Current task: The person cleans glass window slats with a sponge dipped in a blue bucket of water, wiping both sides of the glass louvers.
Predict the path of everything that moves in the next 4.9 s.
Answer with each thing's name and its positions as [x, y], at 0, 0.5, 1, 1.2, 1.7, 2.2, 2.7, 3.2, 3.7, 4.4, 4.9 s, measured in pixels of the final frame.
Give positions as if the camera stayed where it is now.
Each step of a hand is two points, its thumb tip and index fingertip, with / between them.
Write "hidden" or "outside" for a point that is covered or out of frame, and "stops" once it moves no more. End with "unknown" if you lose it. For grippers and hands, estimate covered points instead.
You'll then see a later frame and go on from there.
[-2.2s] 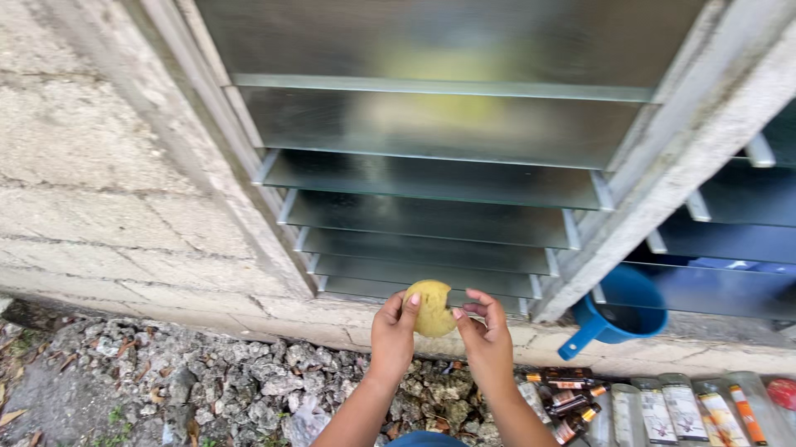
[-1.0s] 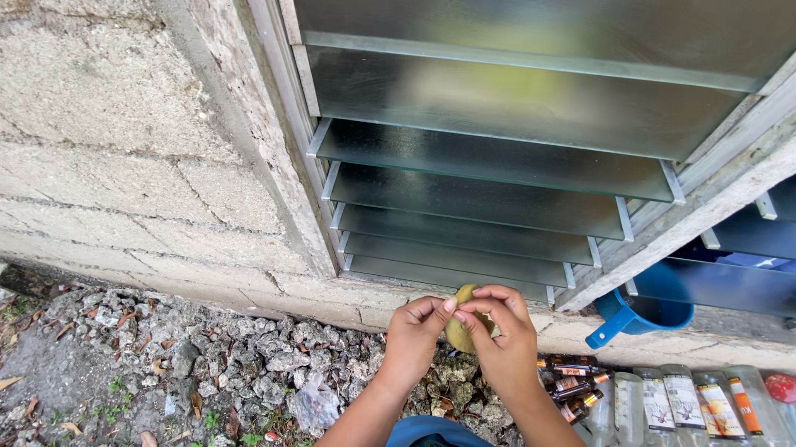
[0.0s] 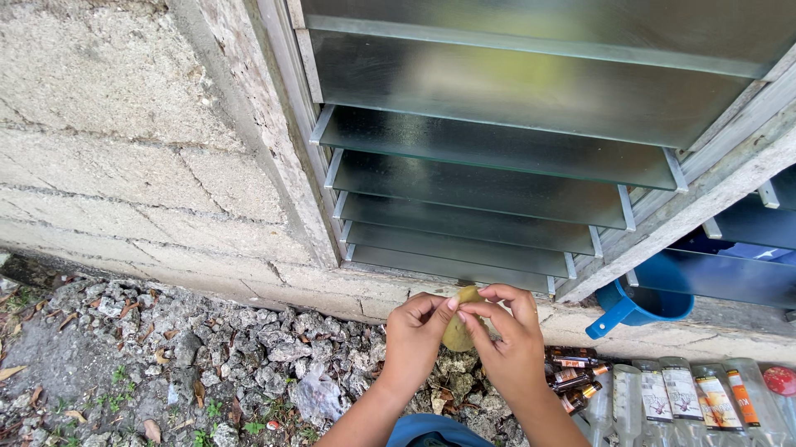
round yellow sponge: [461, 319] [458, 315] [440, 302] [439, 299] [435, 297] [428, 282] [439, 246] [472, 141] [487, 132] [360, 119] [383, 120]
left hand: [454, 301]/[456, 308] [441, 294]/[444, 305] [422, 284]/[428, 291] [419, 281]/[426, 288] [408, 280]/[420, 283] [396, 278]/[409, 274] [407, 261]/[424, 256] [392, 285]/[410, 278] [387, 283]/[405, 277] [371, 285]/[388, 279] [376, 284]/[393, 278]
right hand: [462, 318]/[467, 305] [483, 314]/[482, 315] [476, 337]/[481, 334] [471, 337]/[473, 332] [465, 340]/[474, 351] [468, 321]/[455, 310] [451, 273]/[434, 247] [436, 171]/[460, 132] [418, 168]/[468, 129] [310, 172]/[342, 109] [333, 163]/[365, 109]

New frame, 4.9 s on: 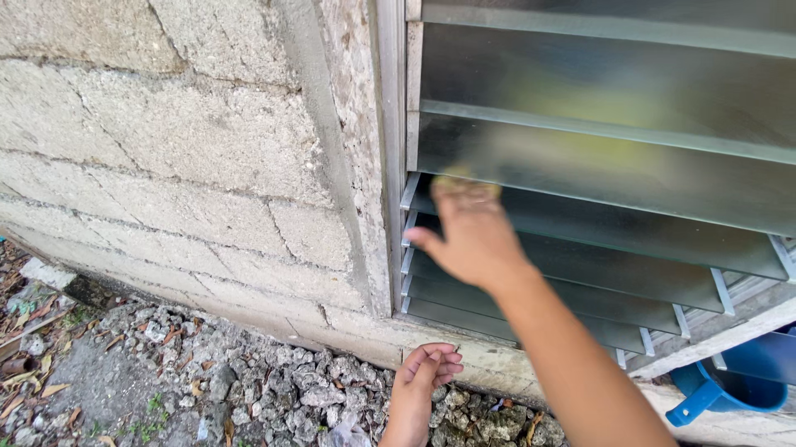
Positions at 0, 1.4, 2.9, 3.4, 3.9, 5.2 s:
round yellow sponge: [464, 195] [523, 238] [729, 253] [650, 324] [648, 259] [639, 265]
left hand: [432, 355]/[449, 350] [463, 346]/[478, 339] [474, 292]/[480, 241] [448, 248]/[443, 227] [452, 235]/[450, 216] [432, 247]/[432, 226]
right hand: [411, 232]/[445, 182] [486, 272]/[511, 226] [653, 268]/[707, 233] [669, 327]/[671, 309] [690, 300]/[673, 248] [701, 315]/[656, 251]

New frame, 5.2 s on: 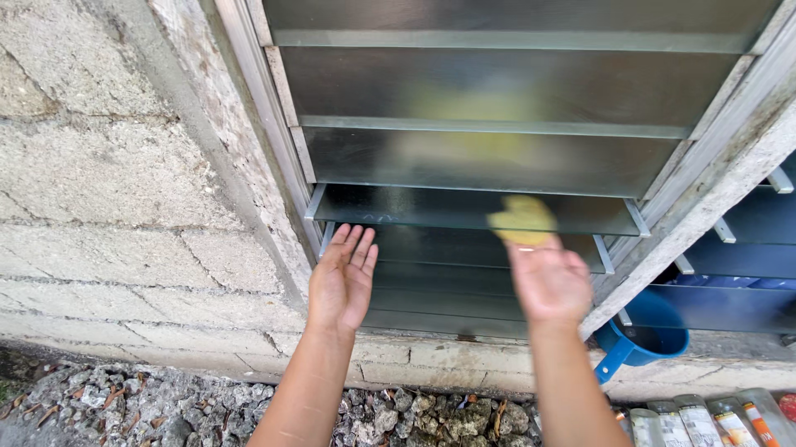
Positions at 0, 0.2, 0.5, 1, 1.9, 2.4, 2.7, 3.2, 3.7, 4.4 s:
round yellow sponge: [524, 221] [586, 227] [359, 227] [422, 192] [340, 216] [532, 220] [608, 238] [602, 263] [593, 241] [599, 216]
left hand: [343, 239]/[346, 223] [316, 247]/[311, 226] [304, 247]/[303, 225] [309, 246]/[314, 222] [314, 249]/[318, 223] [327, 257]/[325, 231] [348, 269]/[349, 244] [359, 274]/[363, 248] [369, 275]/[373, 250] [372, 280]/[376, 254]
right hand: [576, 253]/[535, 207] [619, 260]/[603, 215] [404, 237]/[377, 213] [453, 213]/[437, 179] [382, 231]/[360, 206] [552, 248]/[549, 213] [618, 258]/[621, 238] [601, 252]/[594, 244] [618, 261]/[604, 230] [629, 243]/[615, 201]

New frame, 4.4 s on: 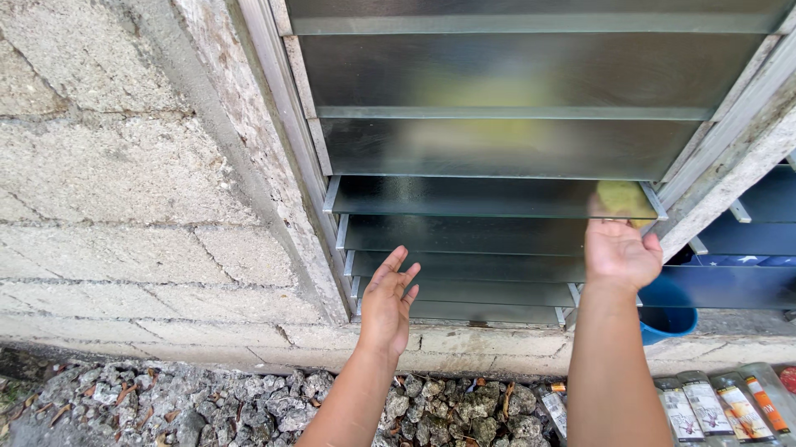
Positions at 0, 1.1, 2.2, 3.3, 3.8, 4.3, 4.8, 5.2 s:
round yellow sponge: [624, 201] [533, 209] [437, 233] [397, 239] [377, 227] [552, 230] [464, 235] [373, 249]
left hand: [402, 275]/[402, 248] [394, 264]/[392, 236] [354, 271]/[376, 253] [349, 278]/[364, 260] [355, 275]/[373, 258] [367, 275]/[376, 256] [329, 276]/[338, 256] [330, 271]/[345, 253]
right hand: [656, 227]/[641, 186] [577, 230]/[541, 196] [417, 254]/[425, 227] [374, 268]/[388, 230] [358, 237]/[371, 229] [521, 231]/[545, 218] [424, 249]/[456, 223] [374, 267]/[363, 244]

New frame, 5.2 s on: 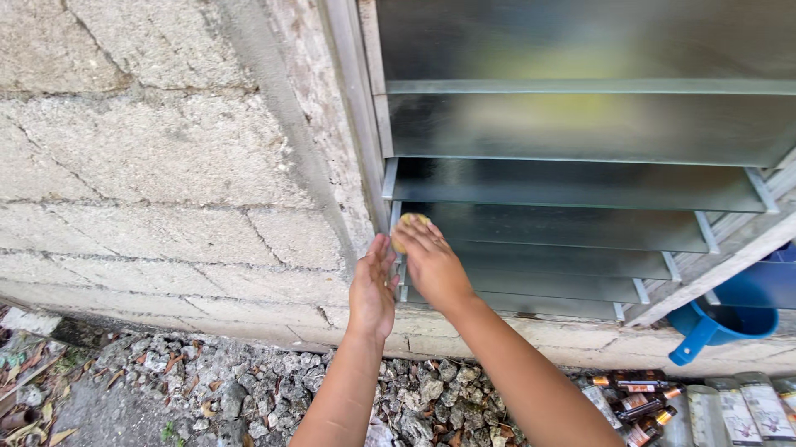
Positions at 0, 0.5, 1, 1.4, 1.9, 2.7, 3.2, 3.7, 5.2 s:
round yellow sponge: [413, 232] [427, 242] [423, 198] [511, 214] [470, 229] [530, 218] [640, 224] [655, 243] [550, 236]
left hand: [367, 254]/[381, 234] [404, 271]/[390, 242] [407, 273]/[393, 240] [396, 259]/[388, 241] [403, 257]/[408, 233] [409, 261]/[402, 235] [403, 262]/[391, 237] [407, 263]/[392, 236] [385, 274]/[383, 255]
right hand: [413, 251]/[402, 226] [461, 249]/[431, 238] [456, 209]/[437, 192] [544, 234]/[521, 206] [506, 243]/[476, 219] [573, 235]/[555, 204] [678, 243]/[664, 206] [681, 259]/[672, 241] [527, 249]/[544, 236]

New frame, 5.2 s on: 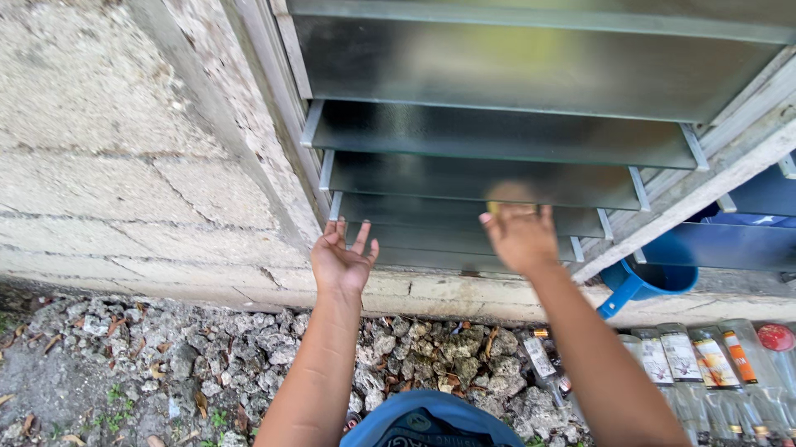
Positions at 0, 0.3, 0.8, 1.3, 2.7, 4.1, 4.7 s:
round yellow sponge: [510, 202] [529, 202] [564, 200] [407, 198] [466, 176] [525, 181] [467, 169]
left hand: [338, 235]/[339, 216] [333, 224]/[333, 207] [337, 216]/[330, 201] [334, 215]/[345, 201] [335, 219]/[334, 199] [343, 223]/[341, 202] [354, 226]/[360, 204]
right hand: [486, 214]/[504, 202] [556, 196]/[563, 193] [530, 202]/[559, 179] [400, 221]/[404, 192] [444, 191]/[464, 187] [529, 194]/[522, 178] [462, 167]/[455, 152]

